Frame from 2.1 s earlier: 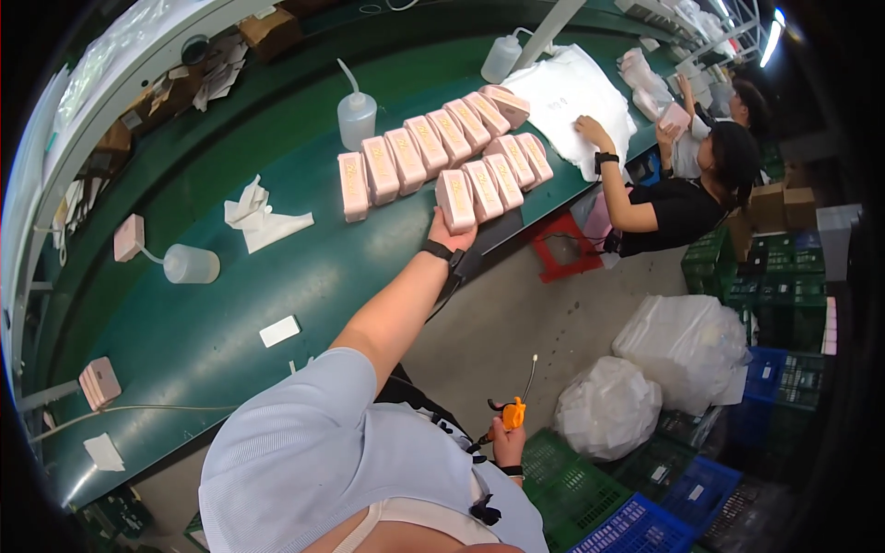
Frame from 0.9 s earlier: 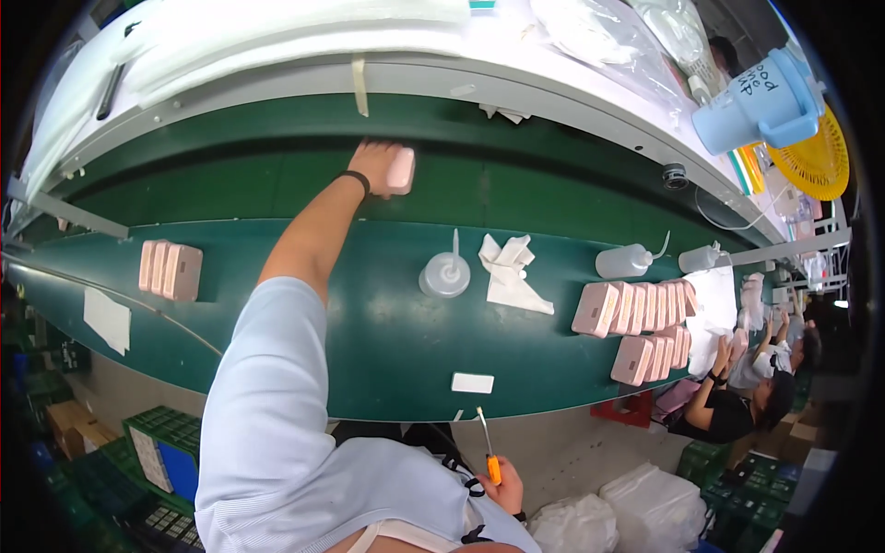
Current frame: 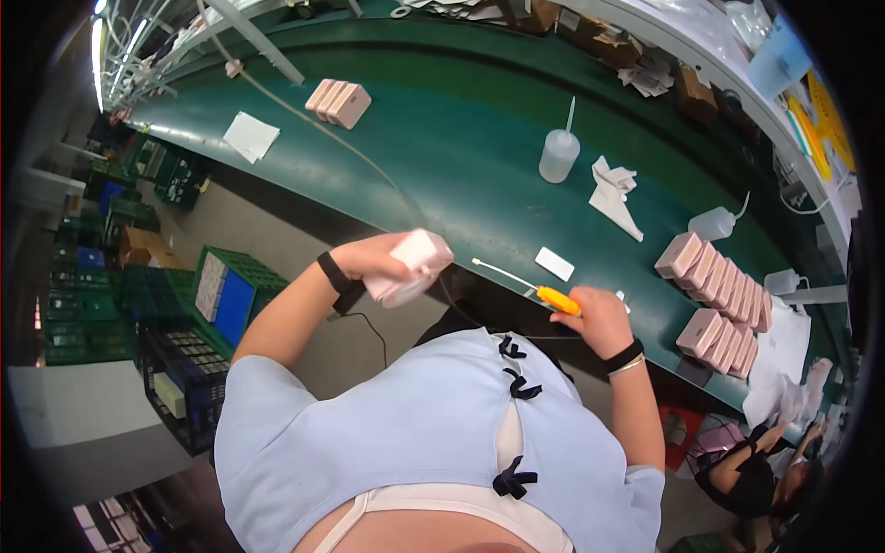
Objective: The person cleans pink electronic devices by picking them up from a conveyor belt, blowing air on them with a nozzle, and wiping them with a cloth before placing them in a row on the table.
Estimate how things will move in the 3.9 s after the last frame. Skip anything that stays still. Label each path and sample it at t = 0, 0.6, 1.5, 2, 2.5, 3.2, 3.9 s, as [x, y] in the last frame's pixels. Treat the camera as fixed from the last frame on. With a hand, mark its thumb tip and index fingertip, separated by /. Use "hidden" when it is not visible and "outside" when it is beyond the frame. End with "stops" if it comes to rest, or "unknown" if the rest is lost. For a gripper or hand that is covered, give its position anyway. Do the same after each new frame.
orange air blow gun: [557, 300] [538, 327] [614, 351] [627, 354] [635, 361] stops
pink electronic device: [411, 267] [384, 265] [467, 275] [498, 287] [505, 274] [501, 266] [572, 297]
small white wiping cloth: hidden hidden hidden [596, 355] [590, 319] [561, 325] hidden
left hand: [417, 283]/[436, 247] [367, 259]/[390, 226] [448, 294]/[476, 225] [474, 308]/[523, 243] [487, 297]/[527, 232] [501, 319]/[527, 205] [532, 303]/[550, 266]
right hand: [554, 320]/[577, 306] [539, 346]/[561, 332] [594, 350]/[605, 346] [618, 340]/[618, 340] [593, 325]/[600, 314] [561, 310]/[561, 276] [603, 341]/[624, 333]

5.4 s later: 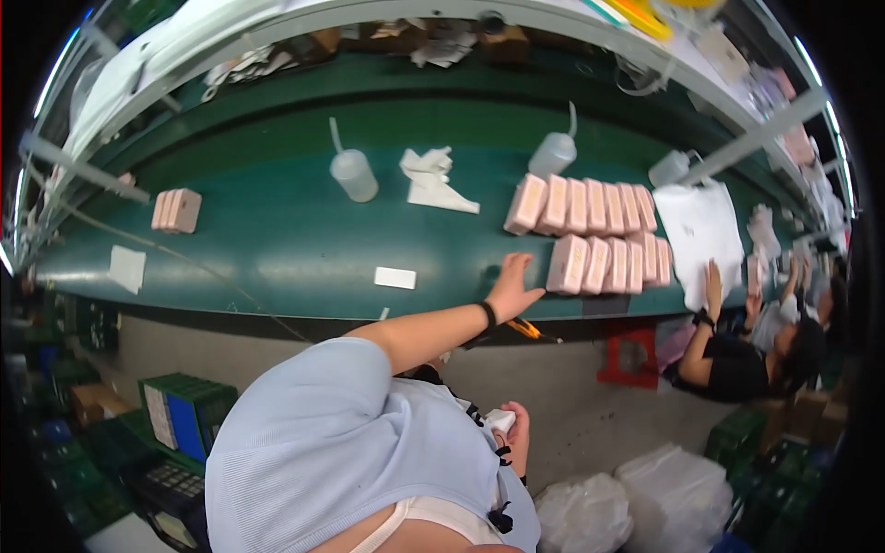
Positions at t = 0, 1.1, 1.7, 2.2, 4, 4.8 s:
pink electronic device: [187, 210] [187, 210] [187, 210] [187, 210] [296, 183] [292, 187]
pink electronic device: [170, 210] [170, 210] [170, 210] [170, 210] [278, 191] [271, 192]
pink electronic device: [159, 210] [159, 210] [159, 210] [159, 210] [259, 199] [252, 200]
small white wiping cloth: [499, 422] [383, 189] [382, 193] [381, 254] [303, 210] [312, 256]
translucent squeeze bottle: [354, 174] [289, 260] [308, 226] [314, 196] stops
left hand: [541, 292]/[531, 260] [301, 277]/[308, 254] [323, 249]/[327, 215] [251, 191]/[236, 169] [271, 202]/[265, 195] [147, 292]/[146, 291]
right hand: [494, 422]/[505, 405] [392, 192]/[386, 173] [388, 193]/[386, 174] [390, 248]/[384, 239] [311, 206]/[308, 196] [319, 237]/[314, 240]

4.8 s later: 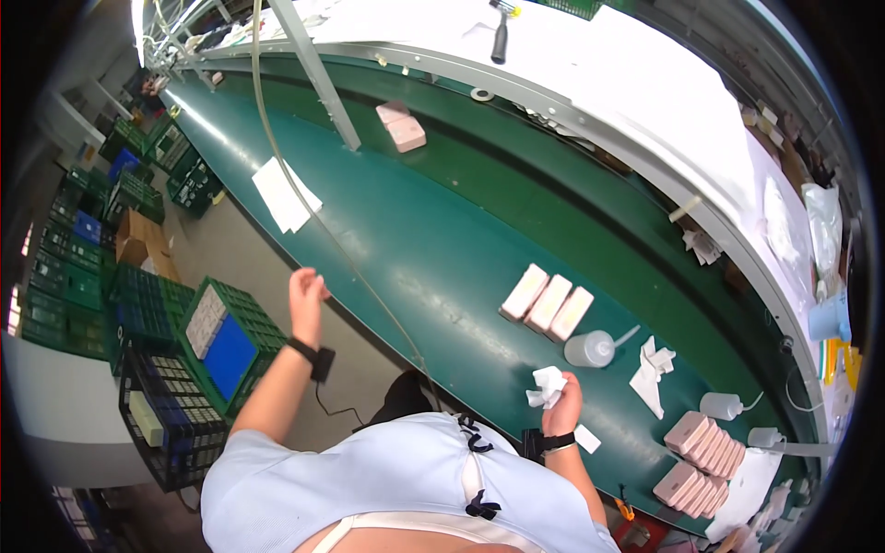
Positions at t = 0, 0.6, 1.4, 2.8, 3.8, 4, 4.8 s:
orange air blow gun: [624, 509] [624, 509] [624, 509] [624, 509] [516, 497] stops
pink electronic device: [407, 134] [416, 140] [492, 253] [503, 275] stops
pink electronic device: [393, 115] [393, 115] [422, 130] [368, 395] [414, 459] [398, 455] [364, 428]
small white wiping cloth: [546, 387] [438, 266] hidden [585, 492] hidden hidden hidden
left hand: [326, 278]/[323, 273] [420, 150]/[419, 156] [437, 122]/[405, 109] [346, 372]/[375, 352] [402, 451]/[406, 427] [389, 451]/[390, 419] [346, 426]/[343, 397]
right hand: [563, 377]/[558, 375] [456, 245]/[450, 248] [474, 279]/[499, 282] [608, 490]/[608, 491] [517, 500]/[534, 490] [514, 489]/[533, 480] [510, 500]/[528, 484]

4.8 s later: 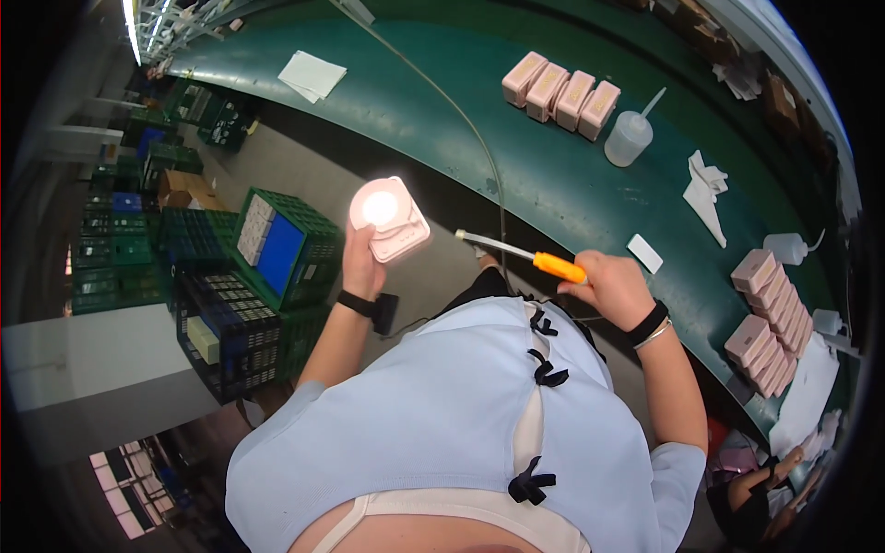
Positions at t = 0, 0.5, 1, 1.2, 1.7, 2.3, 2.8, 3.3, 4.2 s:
orange air blow gun: [559, 267] [585, 305] [644, 321] [663, 323] [679, 397] [704, 444] [710, 385] [690, 366] [620, 278]
pink electronic device: [599, 109] [599, 109] [599, 109] [599, 109] [599, 109] [599, 109] [599, 109] [601, 109] [468, 276]
pink electronic device: [389, 218] [439, 238] [471, 210] [469, 158] [633, 234] [743, 323] stops
left hand: [371, 224]/[370, 200] [408, 222]/[437, 216] [474, 195]/[520, 205] [486, 163]/[527, 151] [635, 224]/[640, 194] [743, 341]/[752, 299] [600, 137]/[593, 114] [598, 109]/[593, 86] [468, 258]/[473, 241]
right hand: [560, 299]/[581, 280] [582, 329]/[601, 309] [620, 336]/[638, 318] [638, 338]/[656, 320] [655, 396]/[672, 393] [682, 439]/[690, 433] [689, 387]/[700, 377] [664, 374]/[680, 364] [619, 294]/[639, 278]

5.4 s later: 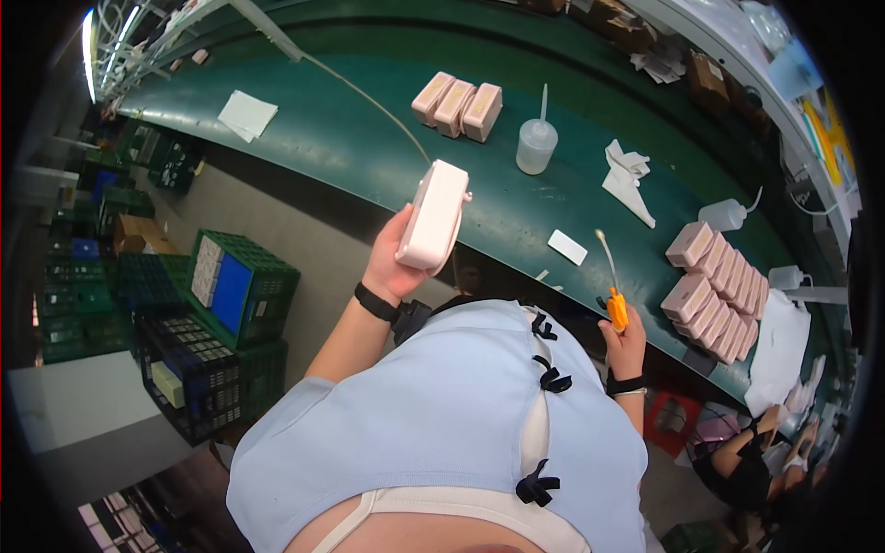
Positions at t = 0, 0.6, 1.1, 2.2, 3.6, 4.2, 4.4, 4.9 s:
orange air blow gun: [617, 310] [639, 345] [640, 401] [626, 350] [651, 392] [638, 354] [617, 351] [588, 327]
pink electronic device: [434, 216] [515, 213] [634, 288] [577, 254] [669, 294] stops
left hand: [406, 210]/[443, 201] [491, 229]/[510, 224] [612, 290]/[628, 300] [536, 247]/[554, 253] [643, 318]/[659, 279] [491, 147]/[482, 127] [480, 105]/[469, 81] [491, 115]/[478, 86]
right hand: [600, 321]/[614, 307] [623, 344]/[625, 342] [626, 393]/[626, 392] [617, 366]/[629, 363] [640, 402]/[648, 390] [626, 368]/[632, 355] [607, 363]/[615, 349] [575, 340]/[586, 326]

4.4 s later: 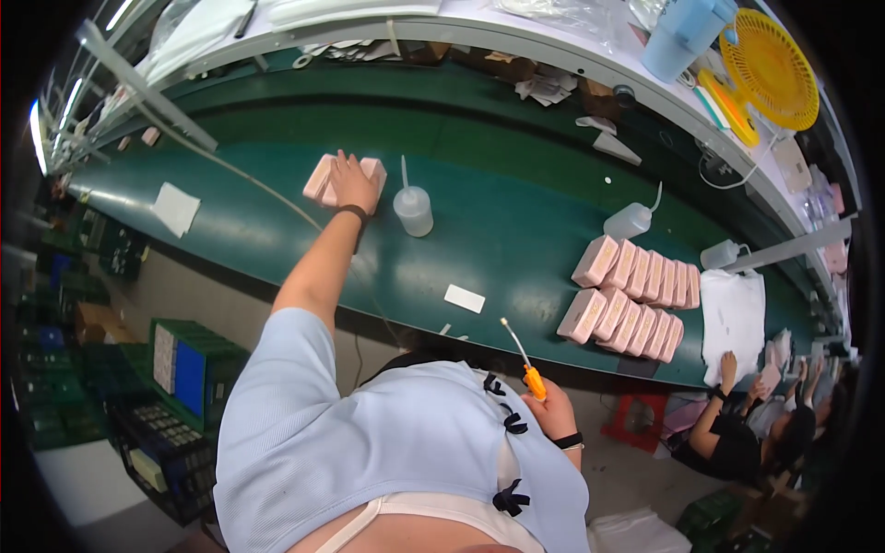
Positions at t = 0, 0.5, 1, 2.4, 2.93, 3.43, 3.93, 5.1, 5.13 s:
orange air blow gun: [534, 382] [493, 367] [450, 325] [415, 348] [437, 327] [474, 342] [543, 349] [568, 429] [567, 424]
pink electronic device: [369, 180] [374, 178] [319, 286] [265, 344] [293, 302] [339, 305] [379, 318] [563, 307] [563, 307]
left hand: [364, 175]/[351, 155] [375, 183]/[359, 158] [315, 288]/[299, 260] [265, 346]/[231, 345] [295, 320]/[264, 299] [324, 315]/[331, 297] [364, 342]/[368, 356] [531, 313]/[548, 318] [513, 309]/[529, 310]
right hand: [523, 395]/[532, 380] [481, 382]/[492, 366] [453, 344]/[469, 328] [421, 366]/[430, 346] [440, 351]/[451, 333] [470, 364]/[480, 347] [521, 347]/[531, 349] [552, 419]/[554, 420] [552, 416]/[555, 417]

